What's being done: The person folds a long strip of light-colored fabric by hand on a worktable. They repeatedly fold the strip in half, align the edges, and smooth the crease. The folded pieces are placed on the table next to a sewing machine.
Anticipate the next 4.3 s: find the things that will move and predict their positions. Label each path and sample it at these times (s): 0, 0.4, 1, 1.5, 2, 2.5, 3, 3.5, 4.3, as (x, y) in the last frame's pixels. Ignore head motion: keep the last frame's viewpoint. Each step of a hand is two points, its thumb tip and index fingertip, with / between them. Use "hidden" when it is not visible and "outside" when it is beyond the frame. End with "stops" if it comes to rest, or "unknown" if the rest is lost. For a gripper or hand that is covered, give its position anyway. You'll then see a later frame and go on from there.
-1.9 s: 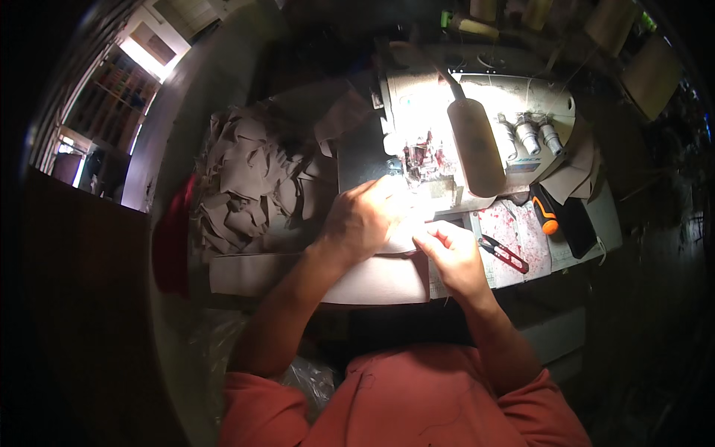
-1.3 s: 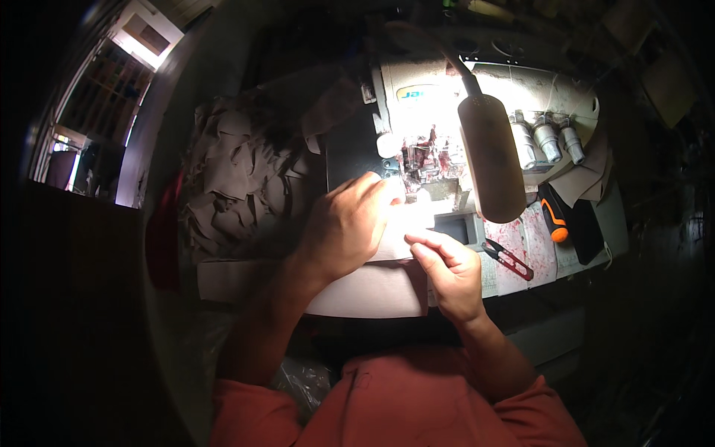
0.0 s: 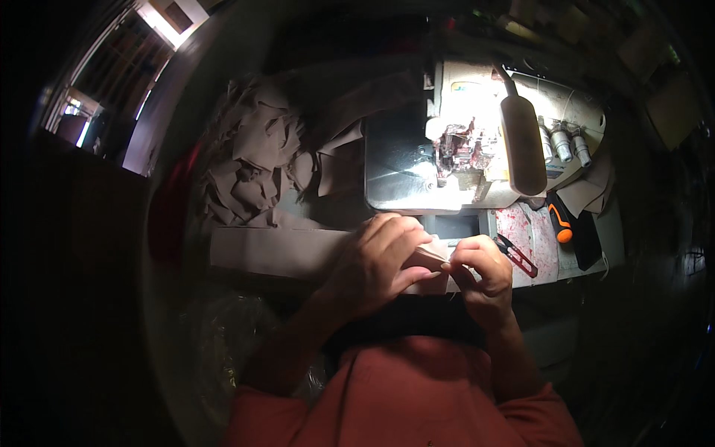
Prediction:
beige fabric strip: (318, 255) (325, 257) (321, 255) (372, 264) (405, 276) (416, 227) (418, 227) (417, 216) (363, 104)
left hand: (419, 264)/(425, 240) (421, 261)/(429, 254) (190, 248)/(205, 221) (427, 302)/(405, 219) (421, 246)/(405, 242) (433, 198)/(415, 193) (422, 202)/(425, 189) (412, 185)/(418, 179) (395, 106)/(407, 86)
right hand: (446, 266)/(455, 263) (451, 272)/(458, 253) (460, 254)/(450, 249) (428, 278)/(417, 262) (428, 279)/(424, 251) (433, 234)/(437, 220) (434, 242)/(445, 216) (439, 225)/(433, 213) (447, 252)/(450, 241)

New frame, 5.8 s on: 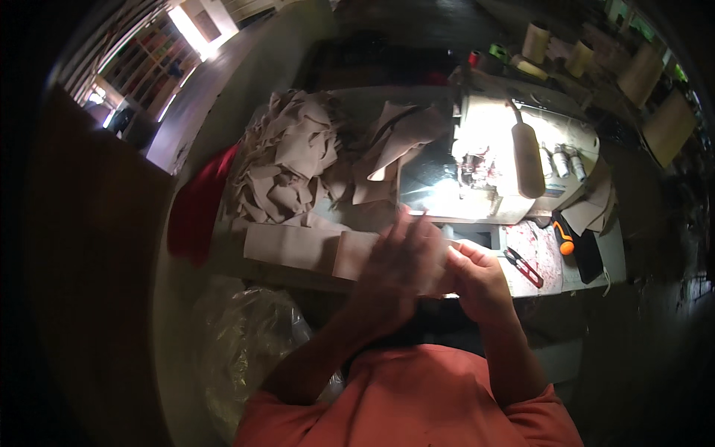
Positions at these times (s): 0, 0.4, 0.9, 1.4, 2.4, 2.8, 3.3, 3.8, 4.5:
beige fabric strip: (385, 259) (434, 279) (439, 230) (439, 222) (375, 141) stops
beige fabric strip: (307, 249) (307, 249) (307, 249) (307, 249) (348, 255) (355, 257) (358, 256) (362, 258) (399, 260)
left hand: (425, 268)/(431, 230) (455, 266)/(445, 226) (449, 204)/(447, 197) (441, 196)/(444, 192) (441, 265)/(446, 246) (451, 264)/(442, 258) (448, 259)/(438, 256) (402, 294)/(430, 294) (457, 306)/(443, 245)
right hand: (451, 252)/(435, 248) (455, 280)/(445, 270) (456, 239)/(453, 234) (458, 230)/(452, 219) (461, 270)/(473, 266) (480, 270)/(483, 264) (475, 270)/(476, 263) (461, 262)/(459, 263) (457, 269)/(446, 260)

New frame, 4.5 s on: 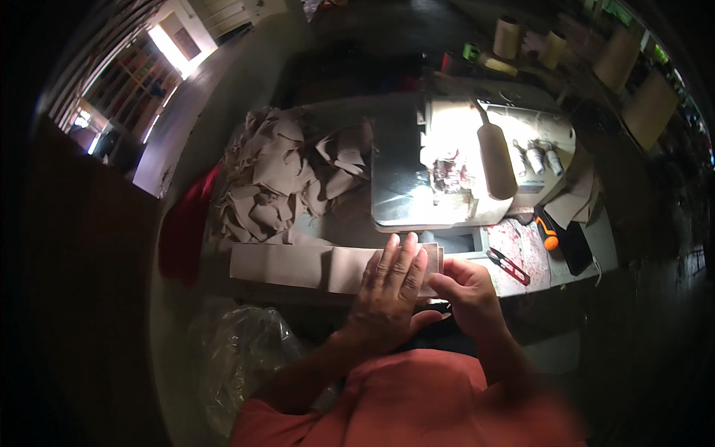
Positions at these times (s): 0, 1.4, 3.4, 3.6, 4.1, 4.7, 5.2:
beige fabric strip: (374, 272) (424, 236) (352, 165) stops
beige fabric strip: (296, 266) (296, 266) (341, 266) (384, 274) (420, 292) (420, 236) (418, 227)
left hand: (438, 311)/(418, 253) (422, 217)/(425, 213) (228, 254)/(243, 231) (369, 270)/(366, 230) (438, 275)/(433, 255) (428, 208)/(433, 200) (423, 206)/(425, 195)
right hand: (433, 275)/(422, 267) (439, 251)/(439, 238) (458, 268)/(452, 261) (444, 263)/(433, 267) (437, 288)/(432, 278) (432, 242)/(438, 233) (434, 236)/(432, 224)

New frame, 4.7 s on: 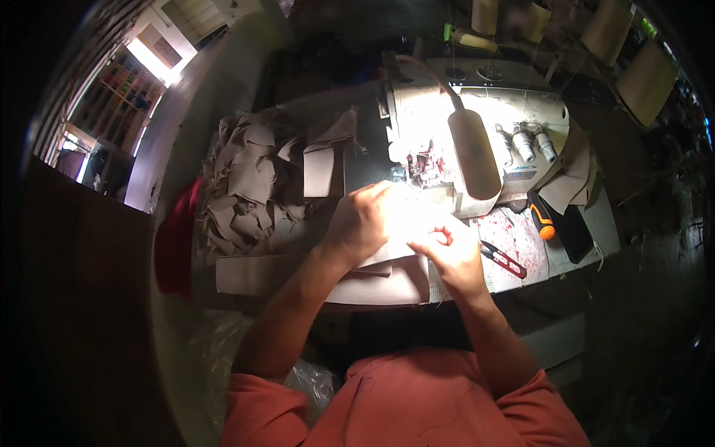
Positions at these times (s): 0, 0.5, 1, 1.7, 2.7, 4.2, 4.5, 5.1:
beige fabric strip: (399, 237) (396, 227) (352, 149) (322, 158) (322, 158) (322, 158) (322, 158) hidden
beige fabric strip: (344, 286) (344, 286) (344, 286) (317, 277) (369, 276) (398, 242) (394, 235) (350, 157)
left hand: (406, 206)/(410, 196) (401, 204)/(402, 191) (379, 185)/(379, 173) (401, 280)/(400, 263) (432, 318)/(405, 246) (406, 215)/(404, 208) (391, 204)/(400, 196) (377, 191)/(383, 168)
right hand: (413, 242)/(419, 231) (416, 235)/(413, 221) (446, 252)/(445, 243) (417, 281)/(426, 274) (422, 284)/(414, 278) (418, 246)/(422, 230) (416, 240)/(411, 228) (444, 243)/(437, 231)

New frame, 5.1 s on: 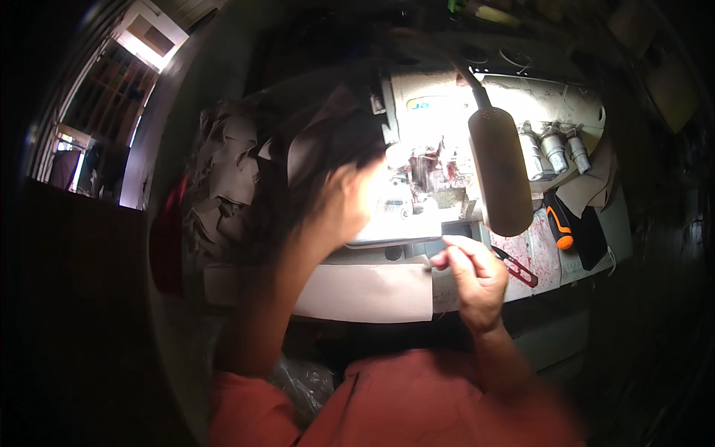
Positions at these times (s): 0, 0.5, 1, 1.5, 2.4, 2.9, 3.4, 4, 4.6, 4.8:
beige fabric strip: (341, 151) (310, 154) (310, 154) (310, 154) (310, 154) (310, 154) (310, 154) (310, 154) hidden hidden
beige fabric strip: (330, 293) (307, 284) (310, 287) (309, 287) (311, 285) (359, 299) (392, 299) (397, 249) (351, 162) (330, 128)
left hand: (373, 189)/(381, 161) (401, 287)/(401, 267) (406, 278)/(400, 277) (414, 275)/(405, 271) (186, 283)/(195, 254) (431, 346)/(402, 265) (396, 276)/(391, 272) (397, 217)/(400, 212) (379, 196)/(387, 172) (357, 137)/(370, 115)
right hand: (451, 253)/(443, 240) (431, 275)/(439, 271) (437, 280)/(437, 270) (448, 260)/(446, 256) (450, 291)/(436, 281) (416, 307)/(404, 293) (415, 312)/(408, 302) (420, 258)/(416, 239) (436, 250)/(427, 236) (440, 271)/(441, 262)

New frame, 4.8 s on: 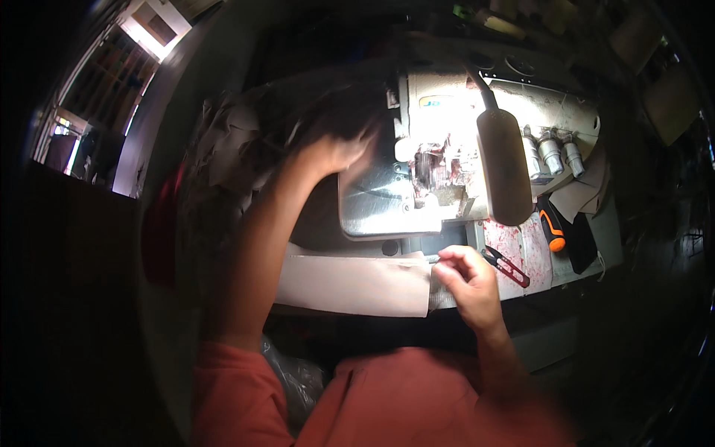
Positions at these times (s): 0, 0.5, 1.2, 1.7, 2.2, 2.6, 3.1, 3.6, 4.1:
beige fabric strip: (341, 123) (321, 141) stops
beige fabric strip: (324, 284) (307, 280) (309, 283) (303, 303) (341, 291) (391, 306) (389, 301) (411, 247) (409, 226)
left hand: (366, 134)/(380, 114) (408, 276)/(403, 260) (399, 264)/(403, 260) (343, 346)/(368, 337) (324, 278)/(316, 232) (404, 288)/(396, 240) (401, 256)/(395, 255) (403, 229)/(412, 219) (398, 214)/(407, 201)
right hand: (437, 267)/(439, 259) (440, 277)/(447, 273) (435, 269)/(436, 269) (407, 291)/(417, 276) (417, 265)/(404, 265) (413, 301)/(403, 283) (417, 296)/(408, 288) (424, 260)/(424, 246) (420, 240)/(414, 228)

